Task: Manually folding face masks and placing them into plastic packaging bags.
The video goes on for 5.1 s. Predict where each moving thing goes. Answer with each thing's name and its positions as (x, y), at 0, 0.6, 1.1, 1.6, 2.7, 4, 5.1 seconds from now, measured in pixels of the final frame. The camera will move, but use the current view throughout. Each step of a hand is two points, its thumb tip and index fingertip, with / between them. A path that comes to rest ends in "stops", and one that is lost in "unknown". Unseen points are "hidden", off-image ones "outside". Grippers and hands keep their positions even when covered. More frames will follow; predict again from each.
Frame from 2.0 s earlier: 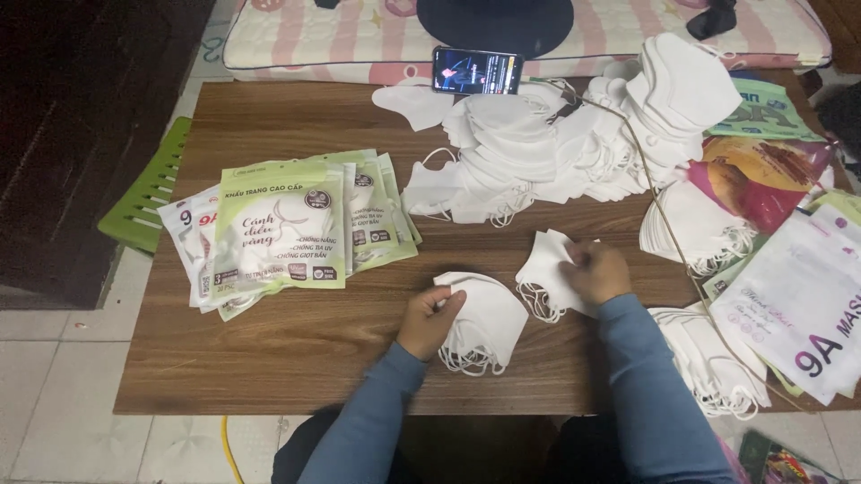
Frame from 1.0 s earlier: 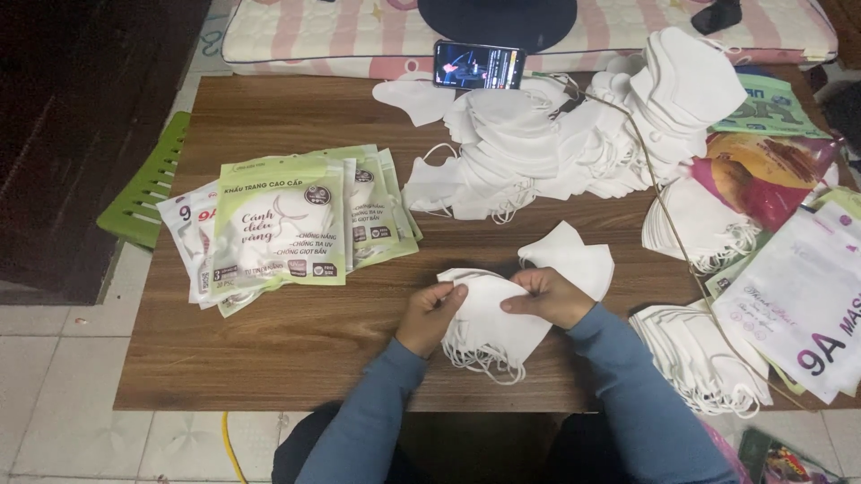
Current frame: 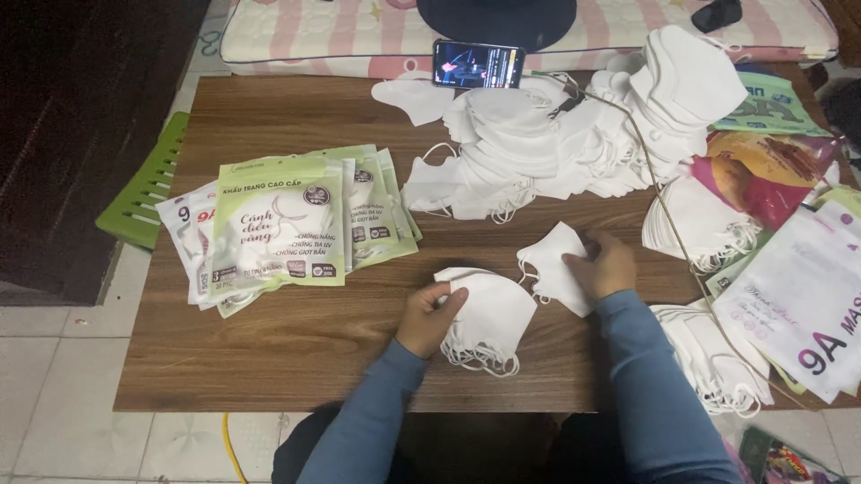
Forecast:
stack of folded white masks: (484, 317) (472, 312) (474, 312) (482, 320) (470, 304) (502, 319) (437, 292)
white face mask: (560, 266) (539, 306) (533, 301) (501, 320) hidden hidden hidden
white face mask: hidden hidden hidden hidden (569, 265) (509, 313) hidden
left hand: (461, 294)/(466, 295) (456, 290)/(462, 290) (459, 289)/(465, 291) (469, 294)/(469, 295) (443, 280)/(445, 278) (473, 294)/(474, 295) (390, 270)/(398, 248)
right hand: (565, 258)/(587, 238) (538, 279)/(536, 277) (525, 279)/(529, 276) (495, 297)/(498, 290) (588, 247)/(590, 240) (541, 253)/(542, 247) (463, 338)/(457, 310)

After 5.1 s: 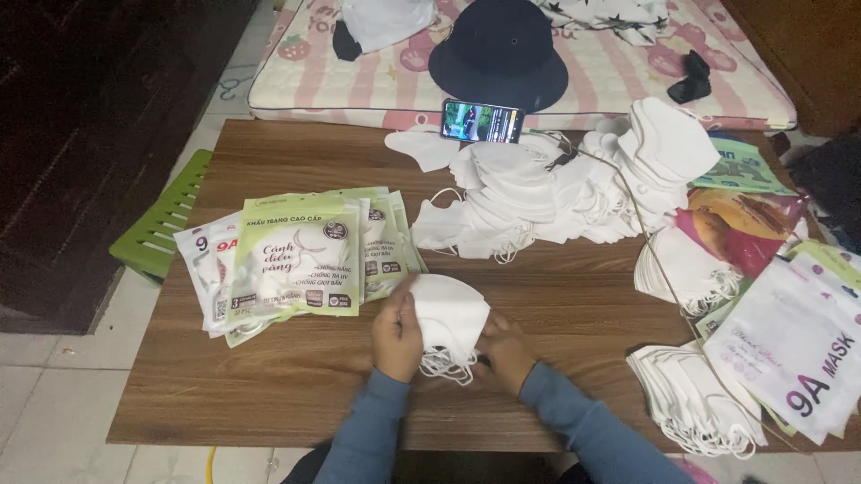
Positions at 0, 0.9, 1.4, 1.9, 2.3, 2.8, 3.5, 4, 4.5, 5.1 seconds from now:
stack of folded white masks: (448, 317) (460, 342) (471, 338) (482, 334) (474, 333) (471, 328) (469, 341) (462, 333) stops
small bunch of white masks: hidden (524, 324) (554, 336) (552, 334) (536, 324) (524, 340) stops
white face mask: hidden hidden hidden hidden hidden (551, 308) (510, 354) (464, 329) hidden hidden
white face mask: hidden hidden hidden hidden hidden hidden hidden hidden (538, 322) (517, 339)
left hand: (408, 294)/(415, 274) (445, 324)/(447, 313) (460, 321)/(464, 311) (469, 314)/(471, 304) (462, 313)/(466, 306) (462, 309)/(464, 303) (481, 322)/(477, 314) (456, 309)/(449, 308) stops
right hand: (470, 364)/(464, 337) (541, 320)/(564, 288) (554, 318)/(563, 290) (549, 314)/(559, 281) (546, 312)/(558, 279) (551, 313)/(564, 295) (503, 339)/(508, 332) (533, 308)/(538, 300) (534, 323)/(536, 292) (517, 322)/(519, 317)

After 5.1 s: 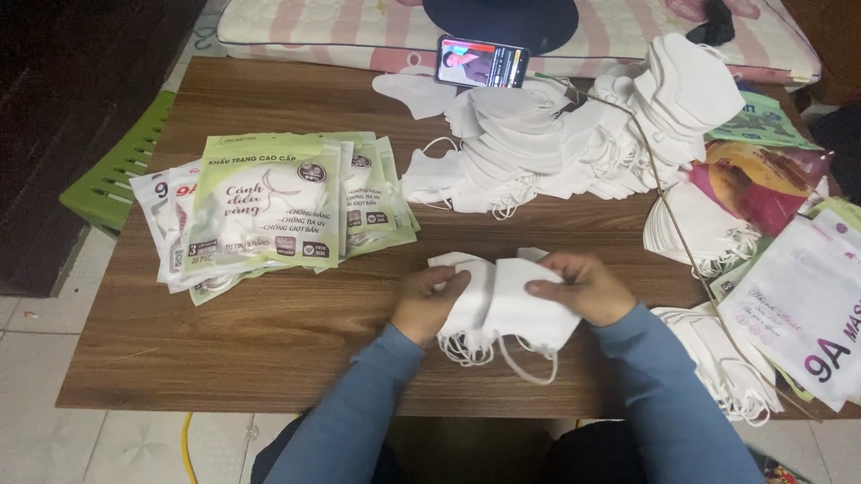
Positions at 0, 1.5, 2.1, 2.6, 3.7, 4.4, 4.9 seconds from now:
stack of folded white masks: (465, 301) (478, 298) (469, 294) (475, 312) (483, 304) (482, 305) (477, 301)
white face mask: (527, 307) (480, 294) hidden hidden hidden hidden hidden
white face mask: hidden (550, 287) (546, 301) (508, 319) (486, 300) hidden hidden
white face mask: hidden hidden hidden hidden (551, 298) (555, 286) (555, 275)
right hand: (529, 288)/(530, 283) (540, 285)/(559, 252) (549, 284)/(550, 277) (509, 298)/(508, 293) (549, 289)/(556, 271) (562, 274)/(566, 262) (568, 248)/(570, 241)

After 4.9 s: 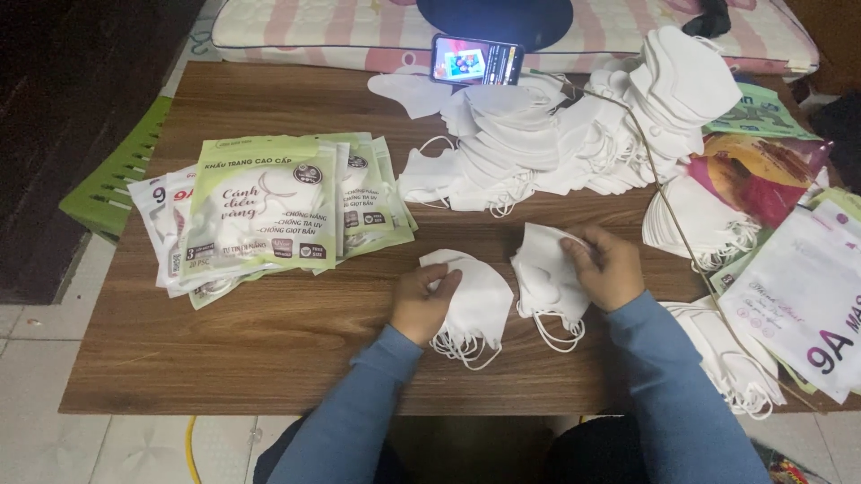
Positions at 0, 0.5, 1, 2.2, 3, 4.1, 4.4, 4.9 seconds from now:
stack of folded white masks: (474, 298) (473, 309) (484, 318) (484, 305) (481, 319) (481, 317) (491, 317) (460, 274)
white face mask: (552, 272) (508, 311) (500, 318) (487, 298) hidden hidden hidden hidden
white face mask: hidden (570, 272) (570, 272) (563, 276) (515, 305) (515, 307) (501, 310) hidden
left hand: (455, 272)/(449, 272) (469, 274)/(460, 276) (478, 282)/(462, 280) (467, 272)/(454, 271) (471, 274)/(475, 278) (464, 271)/(474, 271) (462, 271)/(477, 274) (427, 263)/(420, 220)
right hand: (564, 244)/(566, 237) (514, 278)/(509, 279) (505, 283)/(502, 285) (562, 264)/(568, 243) (525, 276)/(530, 268) (522, 275)/(523, 275) (505, 281)/(507, 277) (499, 277)/(497, 266)

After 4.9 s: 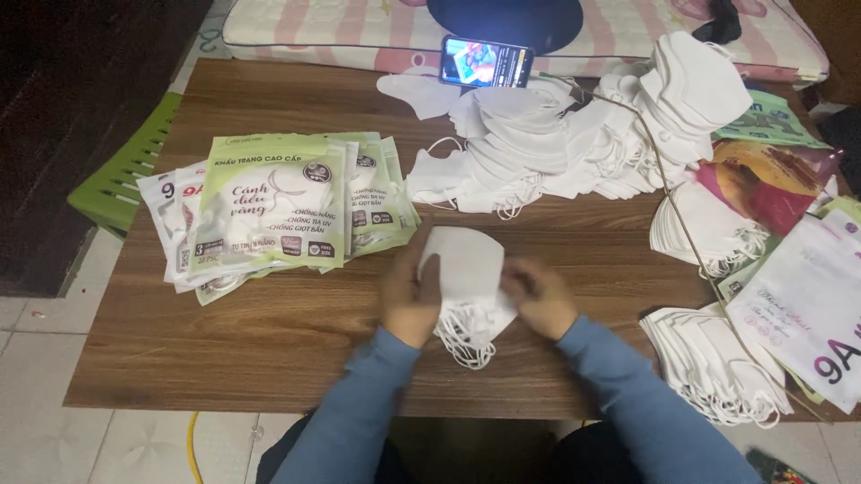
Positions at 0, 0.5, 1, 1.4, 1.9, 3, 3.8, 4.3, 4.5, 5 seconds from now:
stack of folded white masks: (465, 274) (458, 270) (478, 291) (480, 293) (478, 294) (472, 292) (489, 304) (490, 303) (484, 299) (476, 304)
small bunch of white masks: (492, 312) (520, 290) (565, 279) (565, 279) (560, 300) stops
white face mask: hidden hidden hidden hidden (566, 284) (557, 281) (491, 297) hidden hidden hidden
white face mask: hidden hidden hidden hidden hidden hidden (559, 283) (559, 283) (560, 284) (522, 303)
left hand: (433, 262)/(426, 219) (435, 260)/(438, 242) (460, 271)/(464, 261) (463, 273)/(468, 263) (466, 276)/(470, 266) (467, 271)/(468, 267) (472, 273)/(470, 277) (468, 273)/(463, 278) (464, 269)/(458, 274) (465, 266)/(461, 271)
right hand: (503, 278)/(501, 267) (527, 293)/(514, 284) (565, 270)/(583, 233) (569, 272)/(585, 242) (574, 270)/(576, 248) (573, 274)/(575, 261) (560, 279)/(568, 247) (563, 280)/(571, 248) (569, 267)/(574, 254) (537, 279)/(536, 274)

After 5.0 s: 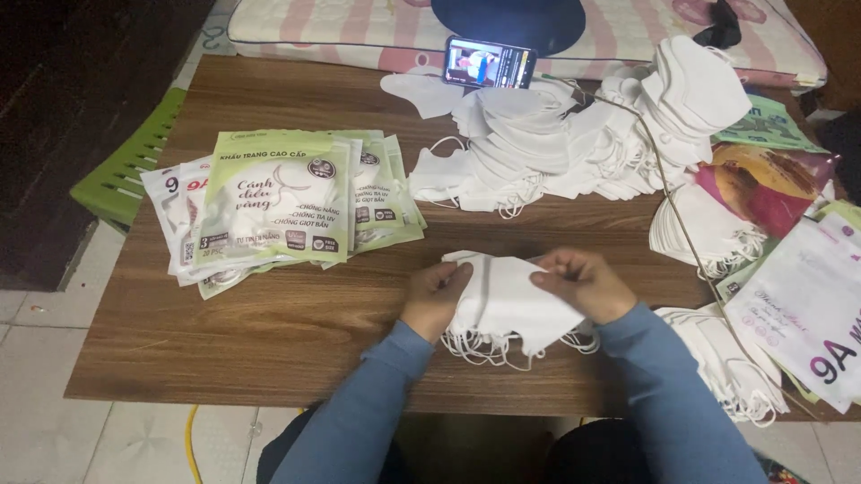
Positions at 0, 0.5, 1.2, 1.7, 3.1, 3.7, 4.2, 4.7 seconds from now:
stack of folded white masks: (478, 302) (484, 307) (490, 300) (489, 301) (489, 304) (486, 301) (481, 315) (490, 323)
white face mask: (523, 302) (508, 309) (492, 295) hidden hidden hidden hidden hidden
white face mask: hidden hidden hidden (559, 288) (492, 299) hidden hidden hidden
white face mask: hidden hidden hidden hidden (562, 291) (571, 286) (520, 315) (508, 323)
left hand: (467, 265)/(463, 270) (478, 270)/(473, 277) (471, 265)/(467, 271) (463, 265)/(460, 271) (465, 267)/(468, 276) (467, 265)/(463, 270) (475, 272)/(473, 277) (481, 283)/(479, 287)
right hand: (538, 279)/(537, 273) (515, 287)/(516, 284) (531, 272)/(534, 258) (560, 282)/(570, 259) (561, 282)/(573, 263) (583, 263)/(591, 252) (520, 292)/(521, 286) (505, 294)/(507, 291)

